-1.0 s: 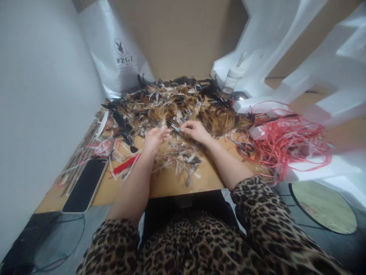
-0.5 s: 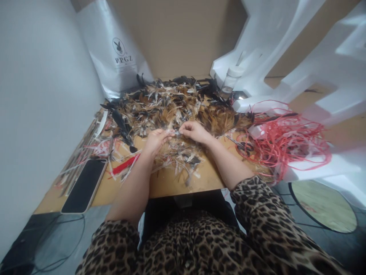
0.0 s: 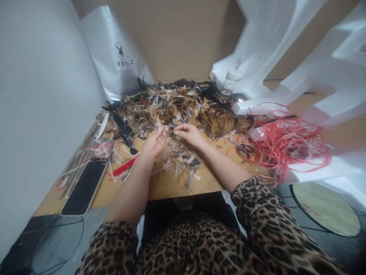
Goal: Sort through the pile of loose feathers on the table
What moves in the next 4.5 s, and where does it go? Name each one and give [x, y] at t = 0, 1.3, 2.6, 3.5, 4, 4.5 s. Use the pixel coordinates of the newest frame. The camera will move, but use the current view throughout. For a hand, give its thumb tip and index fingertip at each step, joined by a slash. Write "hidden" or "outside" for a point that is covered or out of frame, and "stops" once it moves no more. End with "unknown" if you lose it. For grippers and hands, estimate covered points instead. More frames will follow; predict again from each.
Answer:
small bunch of brown feathers: [164, 122] [171, 120] [169, 123] [161, 121] [159, 121] [157, 119]
left hand: [162, 130]/[163, 127] [173, 134]/[173, 135] [175, 135]/[174, 137] [164, 129]/[166, 129] [163, 129]/[165, 129] [161, 128]/[163, 127]
right hand: [175, 133]/[175, 131] [177, 129]/[178, 131] [174, 132]/[176, 132] [175, 144]/[174, 144] [163, 160]/[166, 160] [174, 135]/[176, 136]

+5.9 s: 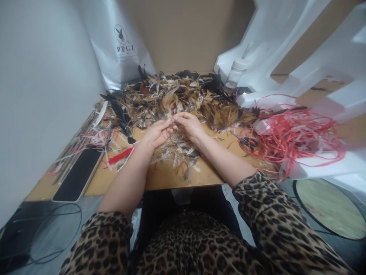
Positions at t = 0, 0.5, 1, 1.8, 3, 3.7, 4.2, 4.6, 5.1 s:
small bunch of brown feathers: [169, 106] [171, 106] [171, 107] [170, 110] [185, 118] [180, 131] [177, 113] [176, 132] [180, 119]
left hand: [172, 122]/[174, 121] [172, 123]/[173, 123] [172, 125]/[173, 123] [171, 125]/[170, 125] [183, 129]/[180, 133] [174, 132]/[175, 137] [177, 124]/[177, 128] [173, 129]/[174, 131] [179, 130]/[179, 133]
right hand: [174, 117]/[175, 118] [179, 113]/[180, 114] [182, 111]/[182, 111] [176, 115]/[178, 116] [177, 127]/[180, 129] [176, 126]/[176, 128] [177, 120]/[179, 123] [174, 127]/[173, 129] [180, 124]/[182, 123]

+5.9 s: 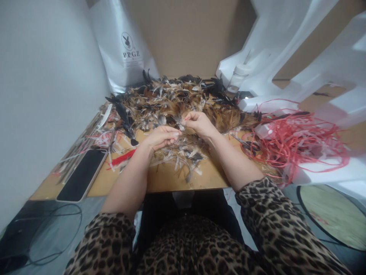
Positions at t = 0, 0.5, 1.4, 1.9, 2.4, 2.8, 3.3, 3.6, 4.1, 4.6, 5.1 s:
small bunch of brown feathers: [180, 119] [178, 115] [180, 126] [181, 133] stops
left hand: [179, 135]/[180, 134] [178, 125]/[178, 125] [179, 129]/[178, 128] [180, 131]/[179, 131] [180, 132]/[178, 131] [181, 133]/[178, 133] [180, 133]/[177, 132] [176, 130]/[173, 129] [180, 133]/[178, 133] [180, 133]/[177, 132] [177, 130]/[174, 129]
right hand: [182, 124]/[185, 123] [180, 125]/[183, 125] [180, 127]/[182, 128] [179, 125]/[178, 126] [182, 129]/[179, 129] [180, 129]/[178, 129] [180, 128]/[179, 129] [180, 130]/[179, 131] [178, 129]/[177, 128] [179, 127]/[177, 126] [180, 127]/[180, 128]

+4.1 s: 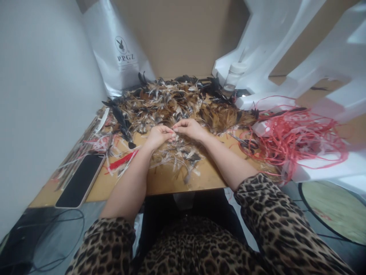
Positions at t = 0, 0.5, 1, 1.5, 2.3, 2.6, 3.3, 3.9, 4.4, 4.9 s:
left hand: [177, 135]/[175, 135] [176, 134]/[174, 133] [174, 132]/[171, 131] [171, 130]/[169, 129] [171, 130]/[168, 128] [172, 131]/[169, 129] [171, 131]/[168, 129] [176, 134]/[173, 132] stops

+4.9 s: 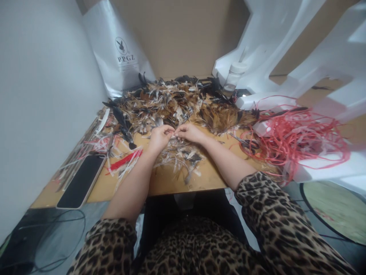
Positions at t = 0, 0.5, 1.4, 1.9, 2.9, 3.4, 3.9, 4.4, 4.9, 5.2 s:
small bunch of brown feathers: [176, 139] [175, 138] [177, 133] [181, 127] [181, 134] [185, 134] [186, 138] [186, 141] [186, 143] [179, 122]
left hand: [173, 133]/[175, 131] [172, 134]/[174, 134] [172, 134]/[172, 134] [172, 130]/[171, 131] [168, 123]/[172, 126] [175, 131]/[175, 132] [174, 132]/[174, 134] [175, 134]/[175, 136] [175, 134]/[175, 136] [170, 130]/[169, 126]
right hand: [176, 135]/[175, 136] [175, 135]/[174, 134] [181, 129]/[180, 130] [186, 119]/[186, 119] [179, 126]/[179, 126] [181, 122]/[181, 123] [180, 127]/[173, 123] [180, 131]/[177, 130] [181, 130]/[179, 131] [180, 125]/[179, 124]

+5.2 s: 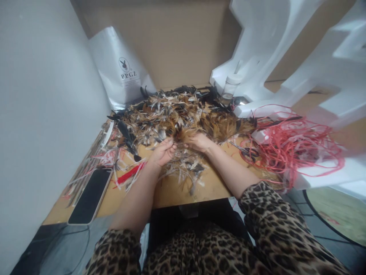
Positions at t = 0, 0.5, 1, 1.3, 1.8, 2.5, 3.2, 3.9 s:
small bunch of brown feathers: [181, 136] [177, 129] [176, 130] [175, 134] [176, 133] [174, 132] [175, 131] [231, 127]
right hand: [183, 139]/[182, 138] [178, 138]/[178, 136] [179, 138]/[182, 141] [178, 140]/[180, 142] [178, 138]/[183, 142] [178, 137]/[181, 138] [175, 139]/[178, 140] [231, 138]/[236, 136]

